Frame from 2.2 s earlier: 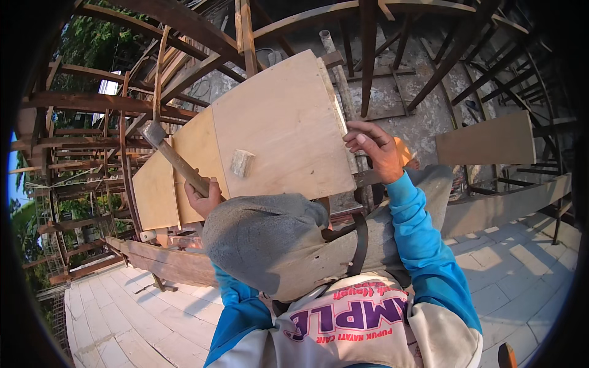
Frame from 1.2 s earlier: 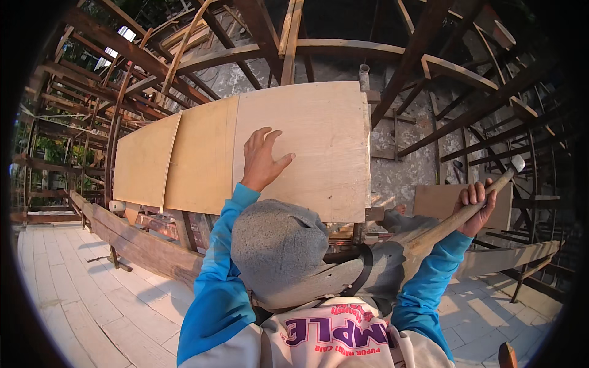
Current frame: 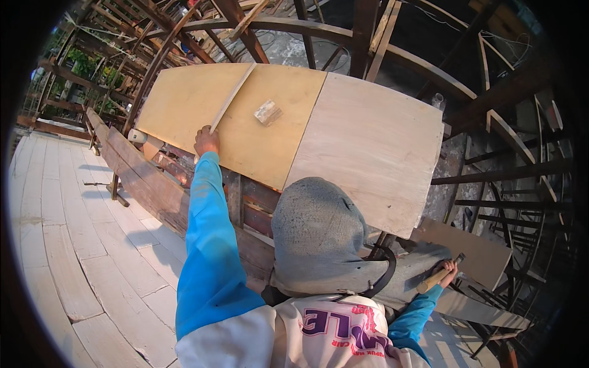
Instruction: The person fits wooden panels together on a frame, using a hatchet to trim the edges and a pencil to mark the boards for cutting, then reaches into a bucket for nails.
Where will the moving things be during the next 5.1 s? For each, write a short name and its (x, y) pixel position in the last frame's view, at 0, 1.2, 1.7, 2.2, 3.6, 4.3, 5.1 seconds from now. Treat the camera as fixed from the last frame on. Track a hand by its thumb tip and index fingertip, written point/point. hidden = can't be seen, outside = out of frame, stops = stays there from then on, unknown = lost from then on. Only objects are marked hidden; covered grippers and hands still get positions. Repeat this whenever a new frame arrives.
hatchet with wooden handle: (440, 274) (429, 272) (426, 272) (430, 271) (430, 241) (435, 246) (403, 286)
narrow plywood strip: (233, 96) (425, 136) (459, 116) (433, 167) (436, 173) (441, 175) (445, 187)
left hand: (219, 129)/(210, 128) (399, 152)/(404, 144) (417, 140)/(439, 124) (416, 133)/(444, 150) (435, 111)/(454, 109) (452, 106)/(454, 100) (466, 117)/(458, 103)
right hand: (458, 261)/(454, 267) (450, 261)/(450, 256) (447, 259)/(446, 254) (452, 259)/(448, 255) (427, 235)/(429, 229) (429, 240)/(432, 236) (429, 250)/(415, 241)

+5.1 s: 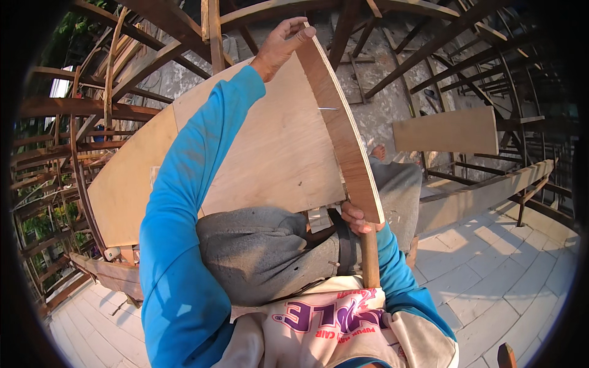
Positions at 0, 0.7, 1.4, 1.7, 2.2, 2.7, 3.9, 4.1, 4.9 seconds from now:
hatchet with wooden handle: (369, 250) (409, 193) (369, 122) (380, 122) (381, 134) (367, 134) (279, 182) (299, 183) (299, 183)
narrow plywood strip: (344, 124) (325, 119) (335, 127) (333, 127) (335, 128) (333, 130) (332, 122) (321, 116) (318, 145)
metal nail: (328, 109) hidden hidden hidden hidden hidden hidden hidden (333, 167)
left hand: (313, 33)/(304, 22) (290, 47)/(274, 51) (304, 46)/(291, 44) (303, 47)/(288, 45) (309, 49)/(294, 47) (309, 46)/(295, 45) (302, 65)/(280, 50) (295, 46)/(282, 35) outside
right hand: (377, 196)/(354, 198) (399, 186)/(404, 184) (373, 139)/(376, 119) (372, 136)/(374, 111) (376, 144)/(378, 119) (371, 147)/(374, 129) (290, 201)/(284, 175) (352, 165)/(369, 140) (354, 169)/(336, 161)

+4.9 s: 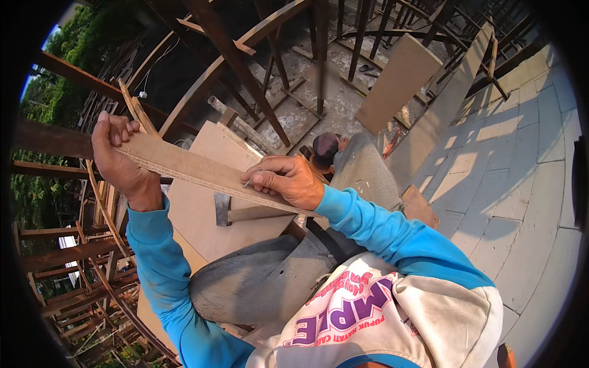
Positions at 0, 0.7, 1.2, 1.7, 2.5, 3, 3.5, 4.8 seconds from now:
narrow plywood strip: (212, 175) (239, 200) (254, 201) (271, 202) (262, 251) (263, 240) (262, 242) (236, 239)
weathered thick wooden plank: hidden hidden hidden (345, 116) (345, 116) (338, 119) (334, 96) (273, 155)
metal nail: (247, 182) hidden hidden hidden (277, 253) (279, 243) (279, 240) (266, 230)
left hand: (102, 118)/(113, 141) (151, 142)/(163, 165) (215, 143)/(219, 166) (227, 133)/(228, 157) (142, 228)/(159, 244) (144, 213)/(157, 231) (145, 220)/(160, 232) (143, 244)/(159, 255)
right hand: (257, 174)/(250, 177) (284, 211)/(276, 221) (297, 218)/(289, 231) (303, 218)/(295, 226) (356, 130)/(362, 108) (341, 127)/(340, 111) (364, 57)/(361, 57) (238, 124)/(245, 116)

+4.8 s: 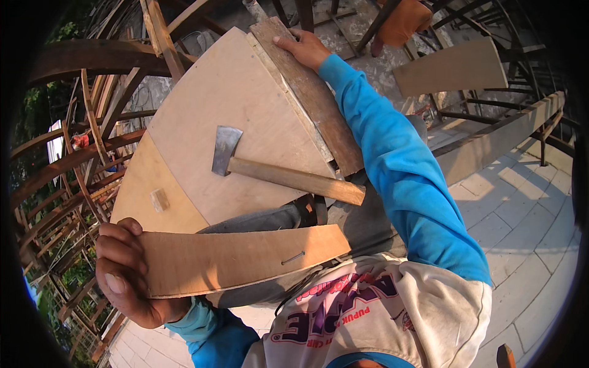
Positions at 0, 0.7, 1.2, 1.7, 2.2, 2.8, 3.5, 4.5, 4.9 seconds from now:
narrow plywood strip: (247, 259) (253, 256) (270, 238) (284, 210) (289, 207) (290, 205) (253, 276) (235, 338) (218, 325)
weathered thick wooden plank: (308, 92) (309, 89) (305, 86) (304, 88) (302, 89) (303, 88) (337, 72) (186, 163) (158, 188)
metal nail: (293, 258) (296, 255) (307, 238) (317, 214) (319, 210) (323, 209) (313, 273) (242, 321) (224, 331)
left hand: (113, 278)/(136, 275) (110, 274)/(135, 276) (114, 236)/(142, 248) (121, 195)/(141, 213) (120, 184)/(141, 205) (125, 172)/(145, 202) (157, 288)/(167, 286) (177, 317)/(181, 310) (153, 286)/(165, 285)
right hand: (275, 39)/(287, 31) (314, 91)/(317, 68) (312, 95)/(317, 73) (315, 95)/(307, 88) (313, 99)/(307, 86) (313, 98)/(309, 85) (348, 80)/(339, 62) (185, 163)/(186, 136) (206, 190)/(200, 174)

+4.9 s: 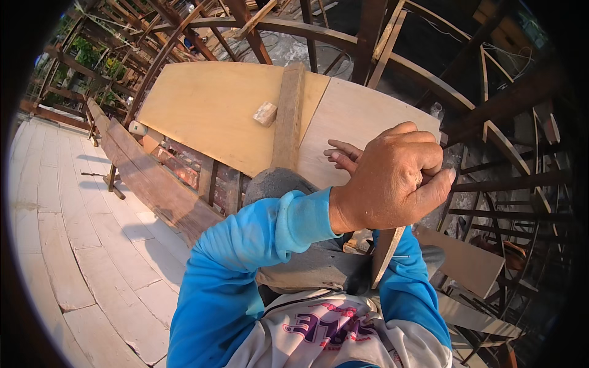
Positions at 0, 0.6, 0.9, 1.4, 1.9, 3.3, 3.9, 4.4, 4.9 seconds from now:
narrow plywood strip: (387, 248) (383, 201) (382, 205) (393, 219) (393, 229) (433, 199) (423, 187) (422, 186) (423, 192)
metal nail: (400, 256) (389, 228) (386, 225) (388, 238) hidden hidden (430, 206) (434, 206) (435, 208)
left hand: (448, 181)/(419, 185) (401, 108)/(386, 123) (407, 104)/(393, 122) (427, 124)/(411, 142) (419, 128)/(408, 147) (445, 138)/(440, 125) (426, 141)/(427, 123) (440, 120)/(436, 114) (439, 117)/(435, 114)
right hand: (341, 159)/(338, 144) (387, 234)/(392, 212) (398, 221)/(387, 210) (403, 232)/(384, 231) (404, 253)/(388, 250) (434, 216)/(431, 231) (422, 198)/(424, 210) (426, 196)/(428, 210) (427, 197)/(430, 212)

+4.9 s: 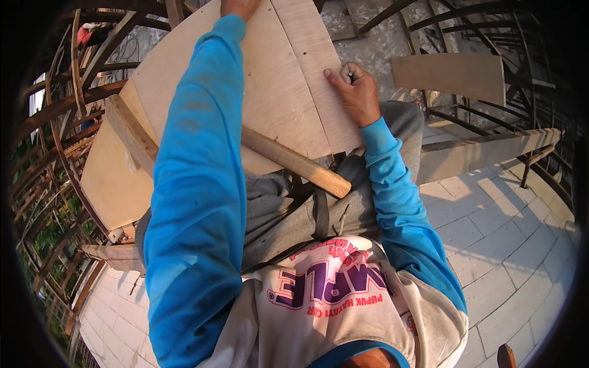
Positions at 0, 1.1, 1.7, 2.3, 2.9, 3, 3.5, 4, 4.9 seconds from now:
narrow plywood strip: (320, 69) (313, 54) (312, 53) (307, 52) (308, 53) (309, 53) (313, 63) (314, 66) outside
metal nail: (351, 76) (346, 75) (345, 78) (337, 75) (358, 73) (358, 72) (355, 70) hidden hidden
left hand: outside outside outside outside outside outside (344, 39)/(328, 34) (340, 37)/(324, 37) outside
right hand: (328, 73)/(349, 86) (326, 73)/(347, 84) (327, 75)/(343, 84) (323, 74)/(338, 83) (341, 66)/(353, 84) (342, 66)/(352, 83) (341, 65)/(347, 81) (389, 86)/(377, 88) (386, 87)/(394, 68)

